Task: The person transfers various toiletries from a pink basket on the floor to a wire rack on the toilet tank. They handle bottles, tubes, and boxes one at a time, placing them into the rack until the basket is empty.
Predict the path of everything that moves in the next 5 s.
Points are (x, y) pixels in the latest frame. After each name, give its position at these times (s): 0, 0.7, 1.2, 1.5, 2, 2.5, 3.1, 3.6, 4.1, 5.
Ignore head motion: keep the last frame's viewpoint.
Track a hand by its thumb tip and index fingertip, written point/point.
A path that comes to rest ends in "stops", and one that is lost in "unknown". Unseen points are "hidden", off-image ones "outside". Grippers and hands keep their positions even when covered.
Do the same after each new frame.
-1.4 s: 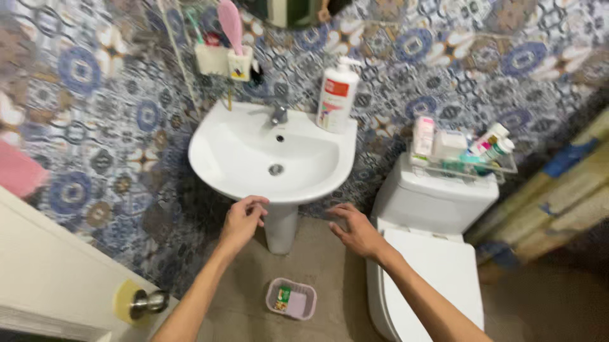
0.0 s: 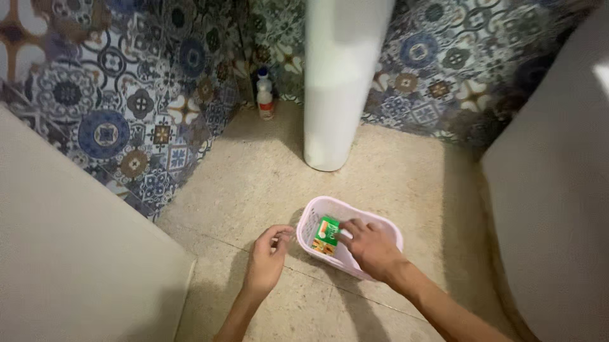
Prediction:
green Belo soap box: (326, 235) (323, 228) (324, 240) (326, 247) (332, 240) (341, 238) (360, 247) (390, 259) (510, 180) hidden
left hand: (286, 237)/(291, 228) (286, 251)/(290, 243) (297, 244)/(302, 238) (304, 242)/(309, 236) (345, 256)/(306, 207) (350, 250)/(329, 208) (364, 250)/(350, 210) (376, 254)/(369, 216) (413, 221)/(411, 167) unknown
right hand: (355, 250)/(337, 233) (332, 248)/(314, 240) (330, 248)/(318, 236) (343, 252)/(329, 229) (332, 231)/(347, 213) (360, 212)/(344, 229) (393, 211)/(372, 207) (411, 220)/(389, 218) (418, 196)/(427, 177) unknown

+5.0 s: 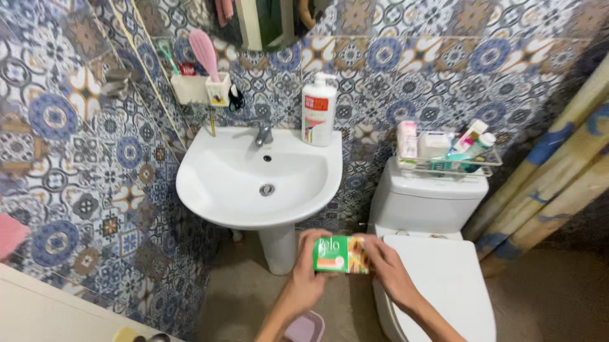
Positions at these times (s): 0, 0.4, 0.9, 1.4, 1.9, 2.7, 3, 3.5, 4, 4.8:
green Belo soap box: (342, 255) (354, 201) (392, 160) (442, 144) (459, 152) (465, 155) (464, 155) (462, 160) (467, 140) (461, 141)
left hand: (333, 275)/(329, 237) (342, 220)/(340, 175) (382, 178)/(382, 142) (438, 156)/(433, 127) (454, 153)/(450, 137) (455, 155)/(459, 147) (448, 154)/(453, 148) (431, 148)/(436, 139) (399, 131)/(401, 122) (390, 108)/(394, 100)
right hand: (363, 243)/(351, 242) (387, 177)/(367, 190) (408, 149)/(398, 167) (455, 144)/(440, 157) (471, 156)/(461, 164) (476, 160)/(473, 162) (467, 167)/(469, 164) (465, 169)/(469, 160) (446, 148)/(448, 140) (440, 125)/(443, 116)

